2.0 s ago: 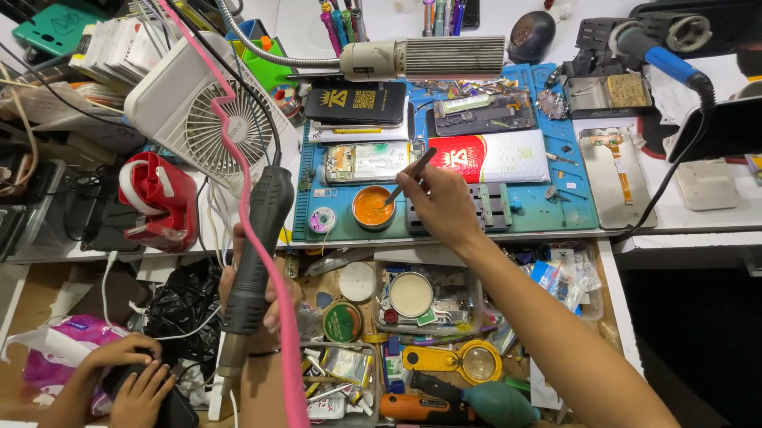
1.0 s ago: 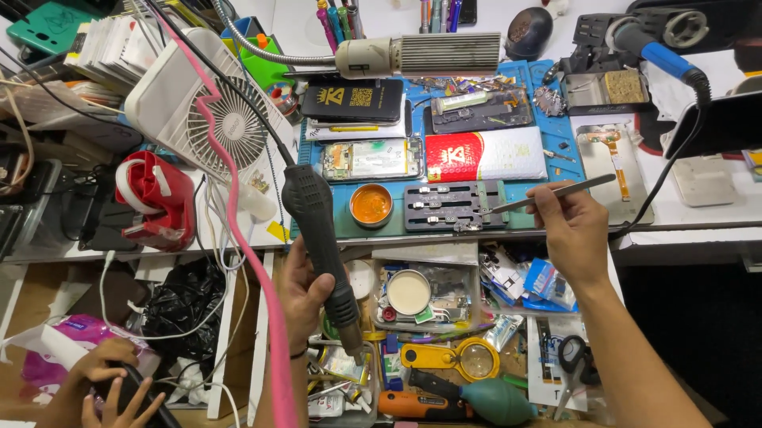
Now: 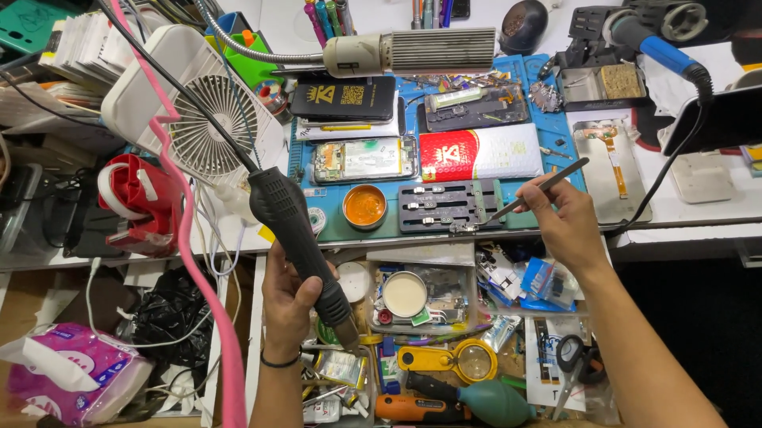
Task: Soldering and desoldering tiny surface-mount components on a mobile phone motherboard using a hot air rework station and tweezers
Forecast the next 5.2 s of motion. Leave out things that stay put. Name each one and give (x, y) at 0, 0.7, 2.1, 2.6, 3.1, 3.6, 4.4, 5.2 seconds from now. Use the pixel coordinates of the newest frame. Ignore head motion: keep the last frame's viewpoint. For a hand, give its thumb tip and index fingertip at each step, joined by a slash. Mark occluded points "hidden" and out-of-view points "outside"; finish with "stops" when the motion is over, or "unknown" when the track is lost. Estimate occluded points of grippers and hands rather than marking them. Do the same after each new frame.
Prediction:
metal tweezers: (536, 190) (536, 192) (385, 182) (388, 180) (385, 182) (391, 176) (540, 189) (533, 198)
right hand: (524, 186)/(517, 196) (523, 188)/(515, 201) (373, 185)/(388, 196) (376, 185)/(389, 195) (371, 186)/(387, 197) (378, 177)/(388, 188) (523, 188)/(516, 199) (518, 197)/(511, 206)

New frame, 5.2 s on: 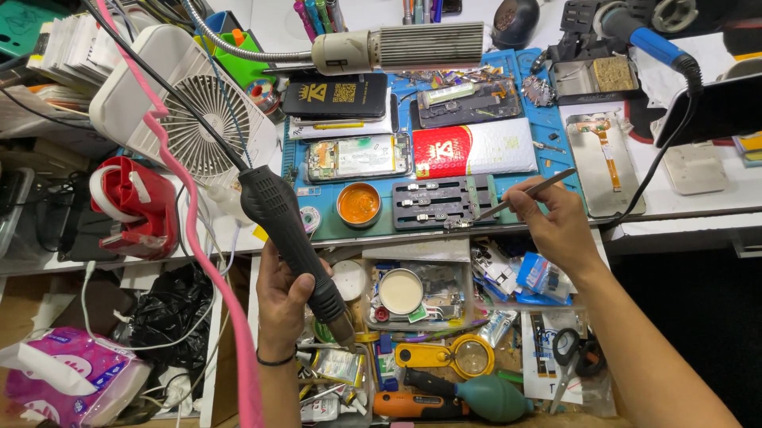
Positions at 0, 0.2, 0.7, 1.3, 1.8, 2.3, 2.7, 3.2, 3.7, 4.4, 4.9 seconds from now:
metal tweezers: (526, 194) (523, 191) (517, 183) (519, 183) (515, 182) (512, 182) (513, 181) (520, 181) (518, 181) (519, 182) (555, 207)
right hand: (511, 194)/(505, 202) (506, 192)/(502, 203) (504, 185)/(501, 193) (506, 184)/(502, 195) (501, 184)/(500, 197) (497, 182)/(495, 197) (498, 182)/(497, 197) (507, 182)/(504, 195) (505, 181)/(502, 193) (505, 183)/(504, 197) (545, 200)/(537, 210)

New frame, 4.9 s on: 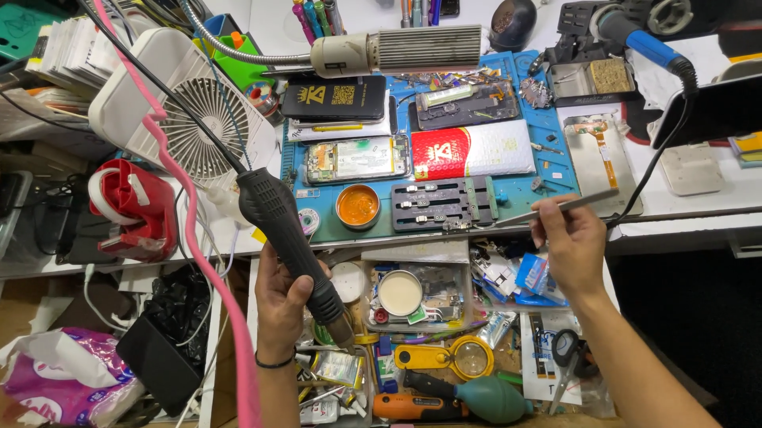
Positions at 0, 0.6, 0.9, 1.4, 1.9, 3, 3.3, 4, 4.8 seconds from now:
metal tweezers: (554, 208) (564, 255) (565, 260) (548, 260) (526, 273) (501, 264) (502, 263) (484, 257) (477, 254)
right hand: (543, 201)/(535, 211) (569, 245)/(566, 250) (573, 263)/(552, 254) (580, 253)/(538, 250) (582, 319)/(524, 295) (505, 274)/(500, 278) (505, 274)/(484, 261) (480, 279)/(485, 292) (473, 270)/(481, 286)

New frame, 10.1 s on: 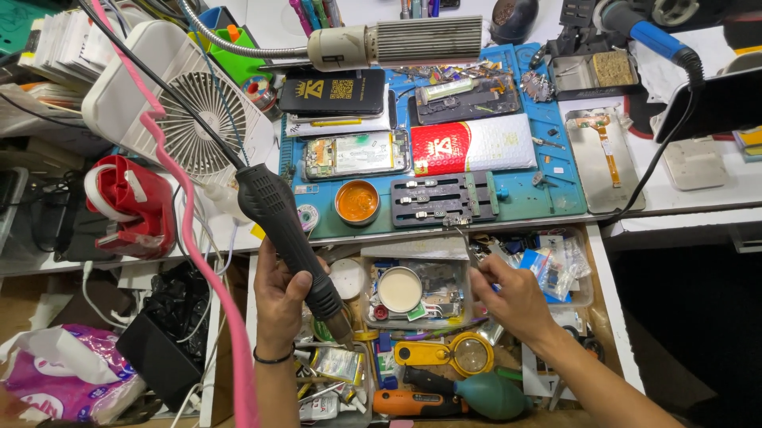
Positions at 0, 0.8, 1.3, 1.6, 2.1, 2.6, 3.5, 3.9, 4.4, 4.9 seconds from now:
black hot air gun: (289, 243) (287, 244) (285, 247) (299, 241) (318, 181) (364, 140) (377, 145) (383, 145) (397, 145) (402, 144)
metal tweezers: (473, 256) (555, 279) (574, 252) (556, 241) (532, 222) (541, 220) (540, 214) (533, 212) stops
left hand: (306, 274)/(279, 222) (302, 275)/(288, 230) (289, 274)/(279, 224) (313, 266)/(290, 221) (357, 202)/(312, 165) (421, 176)/(369, 131) (427, 184)/(383, 139) (432, 182)/(387, 137) (441, 188)/(398, 139) (444, 188)/(404, 142)
right hand: (472, 277)/(479, 286) (569, 284)/(524, 248) (556, 233)/(558, 225) (542, 226)/(539, 227) (518, 215)/(516, 211) (528, 212)/(528, 208) (523, 208)/(524, 208) stops

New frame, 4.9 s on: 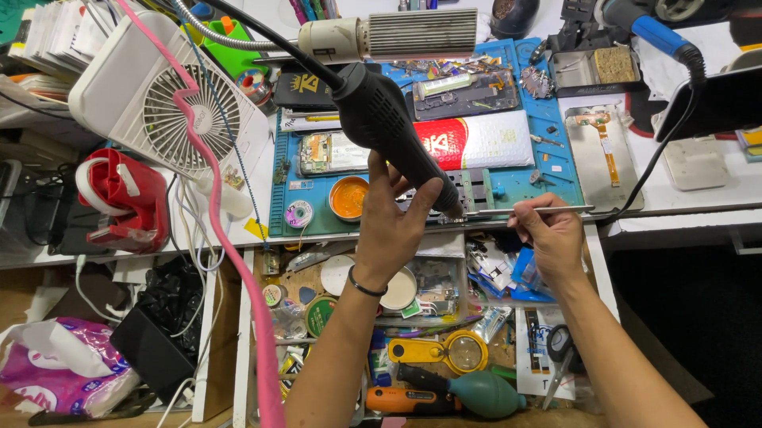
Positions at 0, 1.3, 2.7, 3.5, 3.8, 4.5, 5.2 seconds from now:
black hot air gun: (395, 140) (432, 137) (434, 134) (435, 134) (434, 134) (429, 133) (435, 128)
metal tweezers: (530, 210) (530, 210) (530, 211) (532, 210) (553, 205) (579, 214) (573, 211)
left hand: (437, 186)/(398, 139) (462, 186)/(424, 129) (467, 184)/(425, 129) (467, 186)/(423, 128) (466, 184)/(422, 127) stops
right hand: (519, 203)/(520, 208) (518, 203)/(518, 207) (519, 202)/(522, 207) (521, 201)/(521, 207) (545, 193)/(543, 201) (556, 210)/(557, 206) (555, 202)/(560, 207)

